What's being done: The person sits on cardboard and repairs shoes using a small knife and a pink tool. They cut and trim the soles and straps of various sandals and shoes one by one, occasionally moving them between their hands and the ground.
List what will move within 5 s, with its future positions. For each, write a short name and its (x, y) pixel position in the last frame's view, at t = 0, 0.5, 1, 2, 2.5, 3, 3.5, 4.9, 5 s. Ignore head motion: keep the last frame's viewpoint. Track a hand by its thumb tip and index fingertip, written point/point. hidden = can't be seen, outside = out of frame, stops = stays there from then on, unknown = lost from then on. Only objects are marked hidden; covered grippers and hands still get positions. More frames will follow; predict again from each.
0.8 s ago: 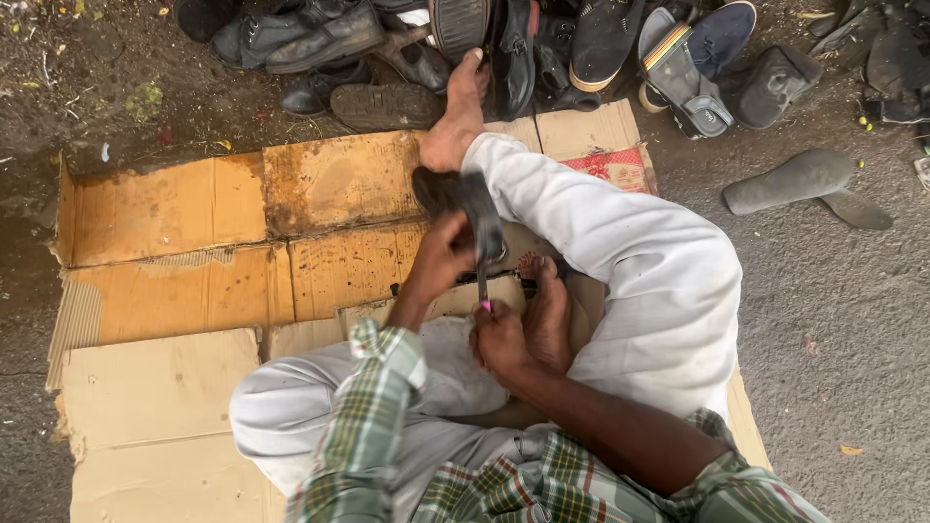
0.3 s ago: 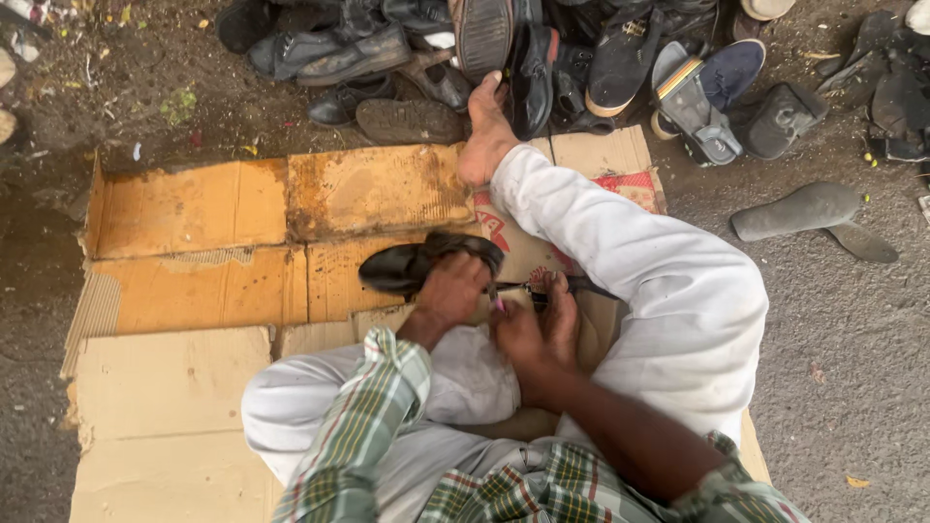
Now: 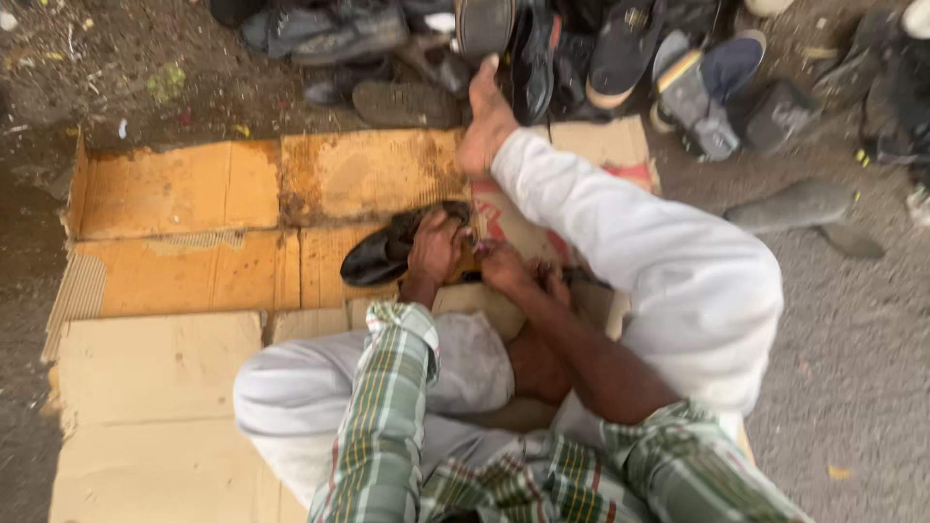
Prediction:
black leather shoe: (400, 247) (392, 240) (398, 242) (410, 236) (411, 234) (418, 235) (433, 233) (440, 210) (441, 211)
small knife with pink handle: (478, 245) (469, 252) (481, 272) (451, 266) (447, 267) (427, 301) (448, 285) (472, 281) (468, 277)
left hand: (467, 229)/(460, 223) (455, 219)/(447, 215) (451, 215)/(442, 213) (429, 230)/(424, 230) (430, 227)/(424, 228) (412, 220)/(411, 221) (420, 278)/(415, 263) (454, 234)/(450, 233) (454, 234)/(451, 233)
right hand: (477, 251)/(480, 256) (469, 267)/(466, 269) (481, 294)/(478, 294) (456, 274)/(452, 280) (451, 282)/(452, 284) (434, 314)/(434, 320) (457, 298)/(454, 303) (475, 282)/(478, 295) (471, 279)/(473, 288)

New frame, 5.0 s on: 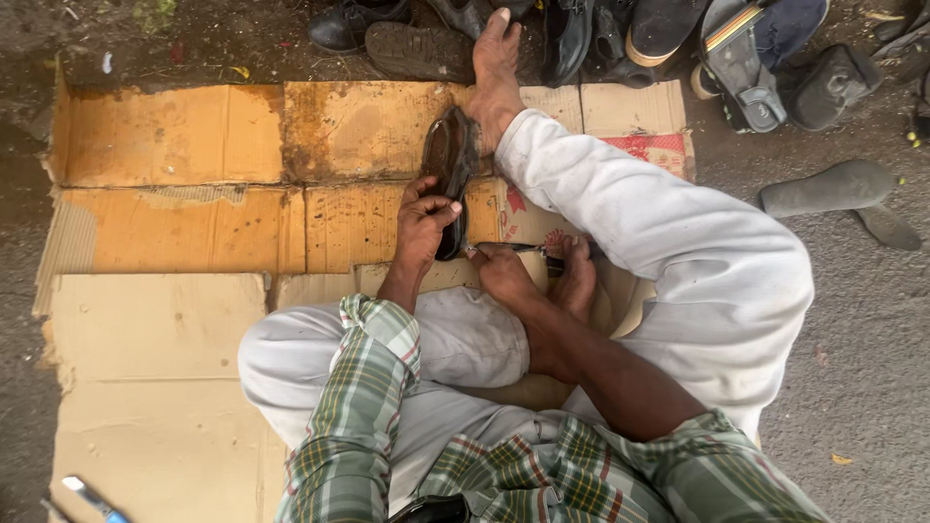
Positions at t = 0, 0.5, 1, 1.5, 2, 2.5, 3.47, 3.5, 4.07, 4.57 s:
black leather shoe: (446, 180) (447, 192) (421, 191) (384, 193) (368, 193) (365, 196) (352, 233) (354, 235) (376, 190) (376, 190)
small knife with pink handle: (472, 251) (467, 260) (471, 264) (433, 196) (434, 212) (440, 227) (447, 278) (451, 277) (510, 239) (507, 243)
thin gray-brown insole: hidden hidden hidden hidden hidden hidden hidden hidden (439, 193) (409, 187)
left hand: (459, 206)/(456, 205) (446, 199)/(449, 198) (438, 208)/(424, 208) (417, 207)/(395, 219) (414, 202)/(363, 198) (401, 212)/(346, 203) (343, 244)/(334, 228) (341, 246)/(331, 233) (467, 249)/(451, 228) (377, 199)/(373, 197)
right hand: (475, 254)/(476, 263) (466, 265)/(468, 273) (471, 274)/(465, 278) (449, 210)/(444, 199) (452, 226)/(447, 218) (447, 239)/(433, 225) (464, 285)/(455, 265) (462, 283)/(455, 268) (532, 246)/(518, 246) (517, 262)/(512, 254)

